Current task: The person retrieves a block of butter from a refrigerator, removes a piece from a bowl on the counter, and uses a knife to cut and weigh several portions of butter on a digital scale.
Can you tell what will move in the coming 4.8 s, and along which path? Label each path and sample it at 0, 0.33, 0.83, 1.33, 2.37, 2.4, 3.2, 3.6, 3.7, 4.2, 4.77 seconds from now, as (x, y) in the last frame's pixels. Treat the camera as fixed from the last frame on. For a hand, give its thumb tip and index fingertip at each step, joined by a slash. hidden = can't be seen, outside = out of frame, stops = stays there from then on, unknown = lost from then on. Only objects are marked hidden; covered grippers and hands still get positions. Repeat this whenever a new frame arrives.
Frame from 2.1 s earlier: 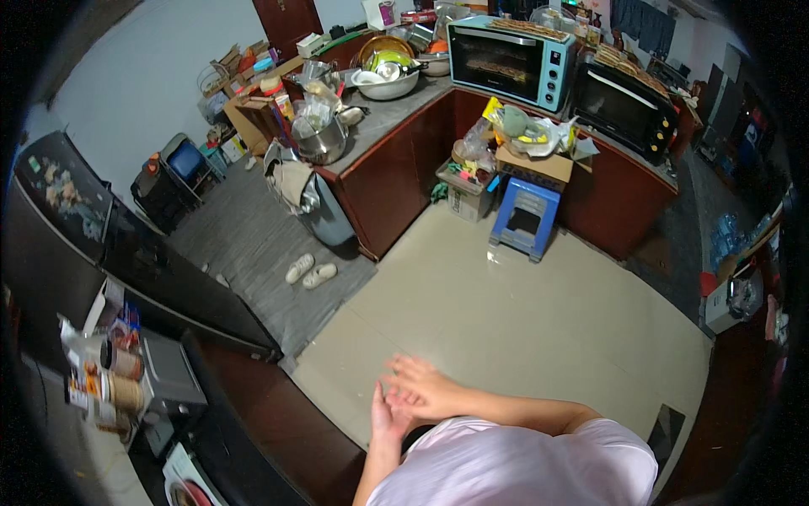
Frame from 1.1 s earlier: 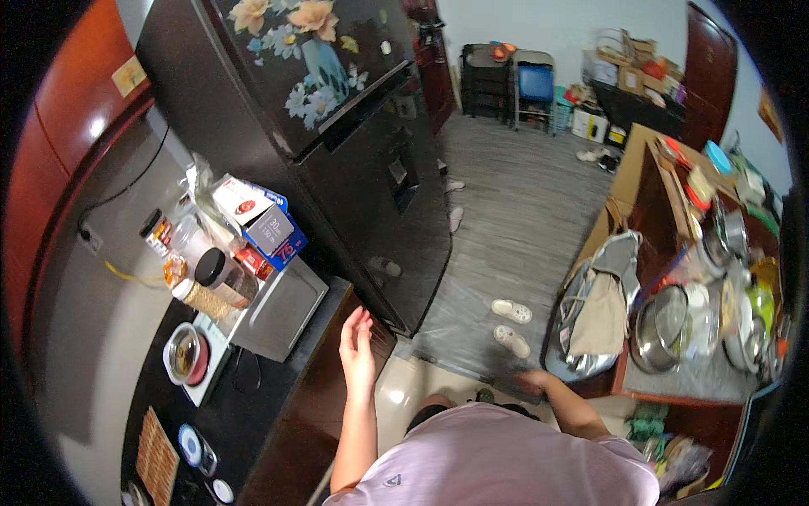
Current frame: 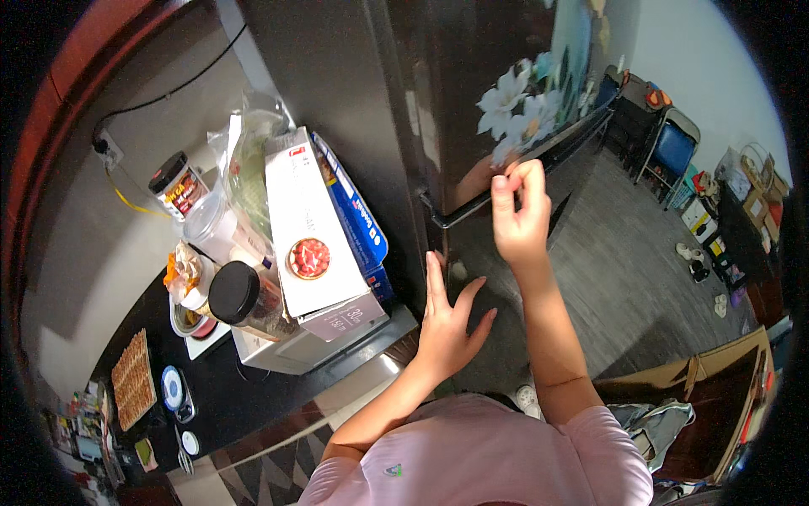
dark lower refrigerator door: (493, 253) (492, 251) (529, 252) (544, 235) (654, 269) (658, 271) (646, 274) (638, 286) (638, 287) (636, 288) (634, 278)
butter block in blue and clear wrapping: hidden hidden hidden hidden (413, 159) (413, 159) (413, 159) (381, 145) (388, 145) (380, 145) (405, 146)
left hand: (489, 311)/(482, 277) (491, 313)/(485, 277) (498, 303)/(484, 271) (498, 331)/(482, 317) (578, 315)/(570, 325) (574, 313)/(566, 324) (438, 170)/(405, 145) (397, 148)/(335, 143) (406, 144)/(337, 142) (393, 148)/(341, 128) (418, 142)/(390, 128)
right hand: (491, 175)/(511, 184) (495, 171)/(511, 184) (484, 178)/(503, 181) (517, 217)/(536, 222) (738, 351)/(725, 339) (740, 350)/(726, 339) (725, 322)/(714, 316) stops

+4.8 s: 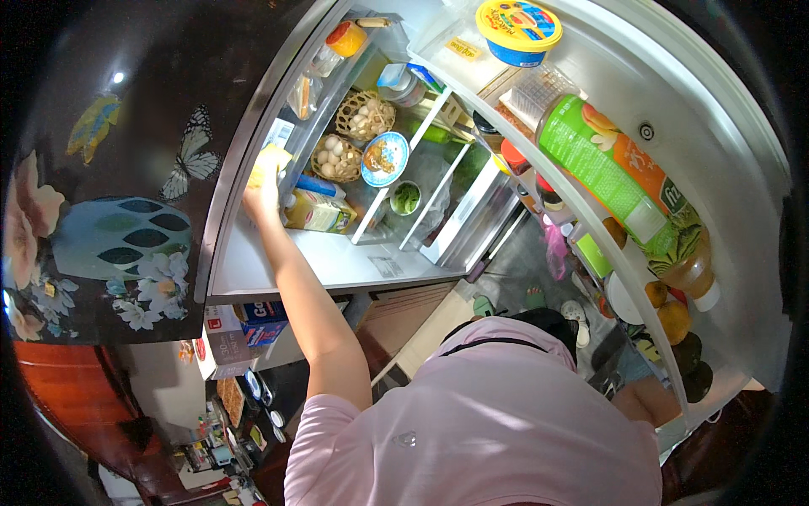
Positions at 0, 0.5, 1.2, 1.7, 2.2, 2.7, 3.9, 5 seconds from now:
dark lower refrigerator door: (645, 202) (657, 198) (481, 278) (377, 315) (260, 455) hidden hidden hidden
butter block in blue and clear wrapping: (268, 168) (303, 241) (325, 462) (325, 480) (281, 471) (295, 500) outside outside
left hand: (272, 160)/(249, 161) (301, 255)/(278, 239) (346, 481)/(304, 465) (339, 489)/(310, 484) (294, 478)/(271, 478) (297, 504)/outside outside outside
right hand: (762, 353)/(761, 324) (757, 392)/(765, 355) (518, 387)/(540, 360) (290, 260)/(279, 257) (202, 416)/(196, 405) (287, 497)/(293, 497) outside outside

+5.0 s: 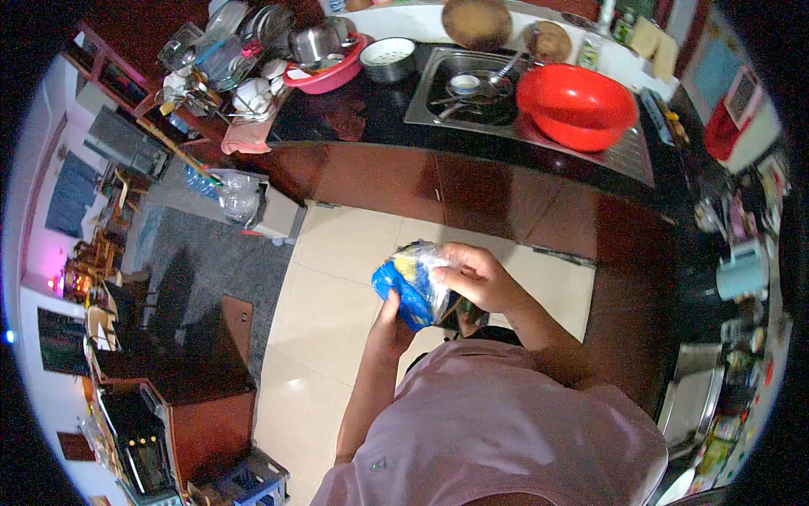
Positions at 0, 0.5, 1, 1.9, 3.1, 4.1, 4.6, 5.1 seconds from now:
butter block in blue and clear wrapping: (412, 286) (386, 196) (320, 167) (264, 149) (268, 134) (235, 185) (243, 176) (256, 164)
small white bowl: hidden hidden hidden (280, 83) (280, 83) (271, 82) (266, 82) (299, 118)
left hand: (369, 284)/(412, 260) (349, 199)/(394, 189) (290, 177)/(328, 153) (247, 166)/(270, 146) (261, 141)/(279, 139) (217, 186)/(233, 177) (227, 175)/(243, 167) (241, 163)/(255, 155)
right hand: (439, 277)/(429, 263) (395, 172)/(396, 163) (338, 113)/(337, 115) (296, 99)/(298, 103) (282, 95)/(286, 99) (274, 85)/(278, 75) (257, 86)/(270, 78) (297, 124)/(311, 113)

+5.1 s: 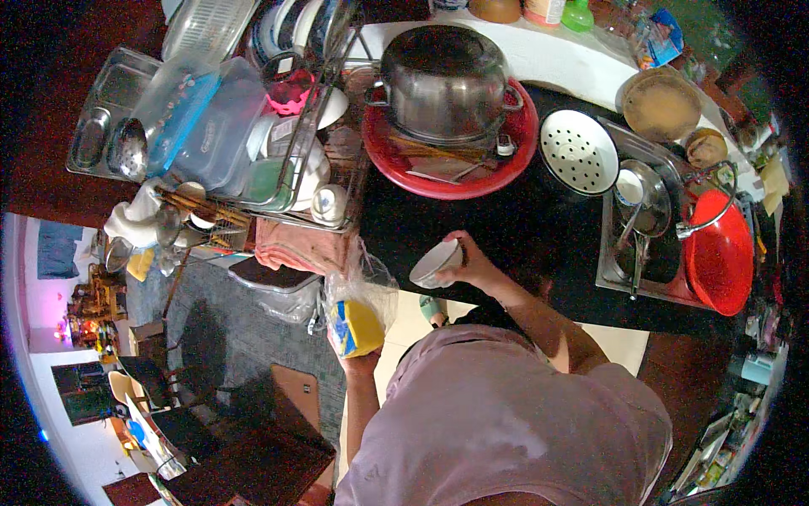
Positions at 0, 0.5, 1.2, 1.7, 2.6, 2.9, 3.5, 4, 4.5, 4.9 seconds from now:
butter block in blue and clear wrapping: (356, 326) (373, 319) (366, 318) (343, 331) (320, 345) (323, 347) (324, 336) (318, 303) (335, 284) (353, 265)
small white bowl: (436, 263) (459, 254) (467, 244) stops
small white bowl: (330, 204) (330, 204) (330, 204) (330, 204) (344, 214) (334, 204) (368, 211) (391, 262) (391, 267) (408, 274)
brown rag: hidden hidden (532, 259) (577, 271) stops
left hand: (327, 326)/(347, 309) (341, 319)/(363, 300) (343, 318)/(361, 297) (327, 327)/(339, 310) (294, 341)/(309, 327) (297, 343)/(312, 329) (300, 327)/(316, 316) (302, 302)/(317, 293) (322, 280)/(344, 267) (330, 262)/(354, 248)
right hand: (438, 279)/(444, 241) (460, 283)/(480, 256) (502, 277)/(506, 236) (427, 233)/(423, 218) (331, 219)/(331, 197) (320, 214)/(313, 175) (380, 192)/(360, 196) (401, 268)/(402, 235) (395, 277)/(401, 241) (403, 300)/(414, 253)

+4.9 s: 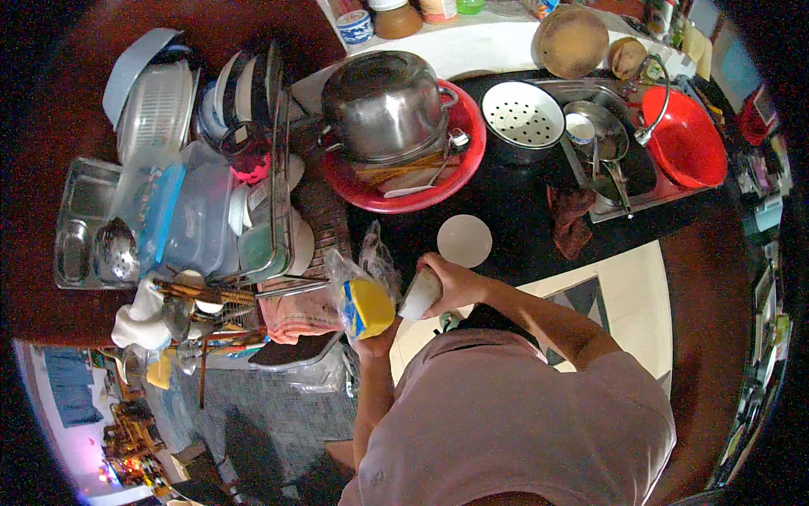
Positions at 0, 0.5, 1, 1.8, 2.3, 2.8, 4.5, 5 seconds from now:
butter block in blue and clear wrapping: (367, 307) (364, 284) (351, 305) (488, 250) (671, 242) (716, 233) (713, 382) (699, 447)
yellow-handled knife: hidden hidden hidden hidden hidden hidden (704, 235) (676, 460)
left hand: (344, 313)/(361, 290) (338, 289)/(358, 266) (335, 305)/(349, 285) (529, 213)/(539, 210) (676, 212)/(679, 226) (715, 204)/(719, 220) (703, 421)/(701, 407) (705, 451)/(693, 455)
right hand: (427, 317)/(419, 270) (434, 316)/(443, 295) (423, 312)/(423, 299) (594, 254)/(589, 247) (697, 347)/(693, 349) (725, 271)/(722, 271) (712, 227)/(701, 228) (684, 446)/(683, 446)

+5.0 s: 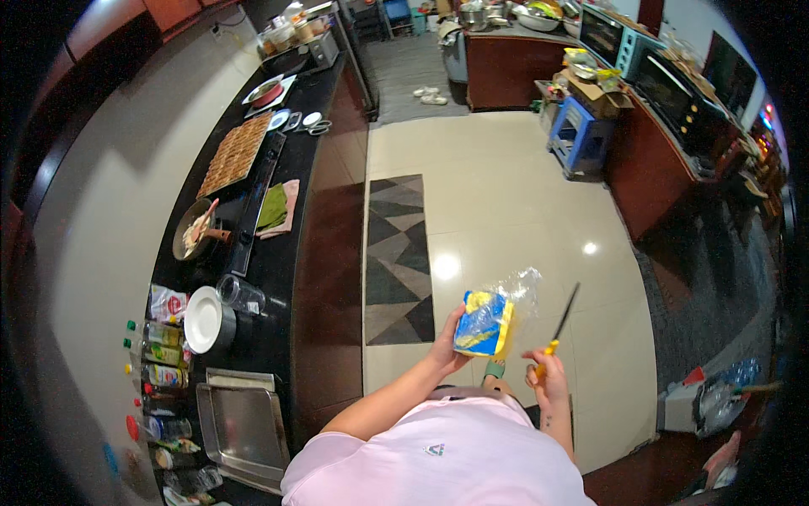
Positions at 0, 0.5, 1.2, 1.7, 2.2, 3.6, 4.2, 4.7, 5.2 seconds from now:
butter block in blue and clear wrapping: (484, 324) (472, 236) (573, 207) (676, 329) (715, 423) (709, 464) (714, 447) (688, 316) (543, 210)
small white bowl: outside outside outside outside outside (696, 486) (699, 476) (704, 321) (561, 193)
small white bowl: hidden hidden (704, 485) (704, 485) (704, 485) (697, 486) (701, 476) (702, 324) (562, 196)
yellow-handled knife: (557, 335) (496, 223) (630, 264) (636, 465) outside (685, 496) (687, 490) (708, 324) (565, 186)
left hand: (463, 304)/(487, 306) (455, 225)/(456, 227) (573, 177)/(581, 199) (691, 307)/(688, 331) (729, 406)/(721, 425) (719, 450)/(713, 466) (723, 428)/(721, 443) (680, 291)/(693, 299) (513, 203)/(534, 187)
right hand: (541, 355)/(537, 351) (486, 242)/(486, 247) (616, 255)/(603, 259) (641, 449)/(635, 445) outside (683, 495)/(680, 498) (687, 485)/(684, 485) (699, 336)/(696, 333) (572, 201)/(566, 201)

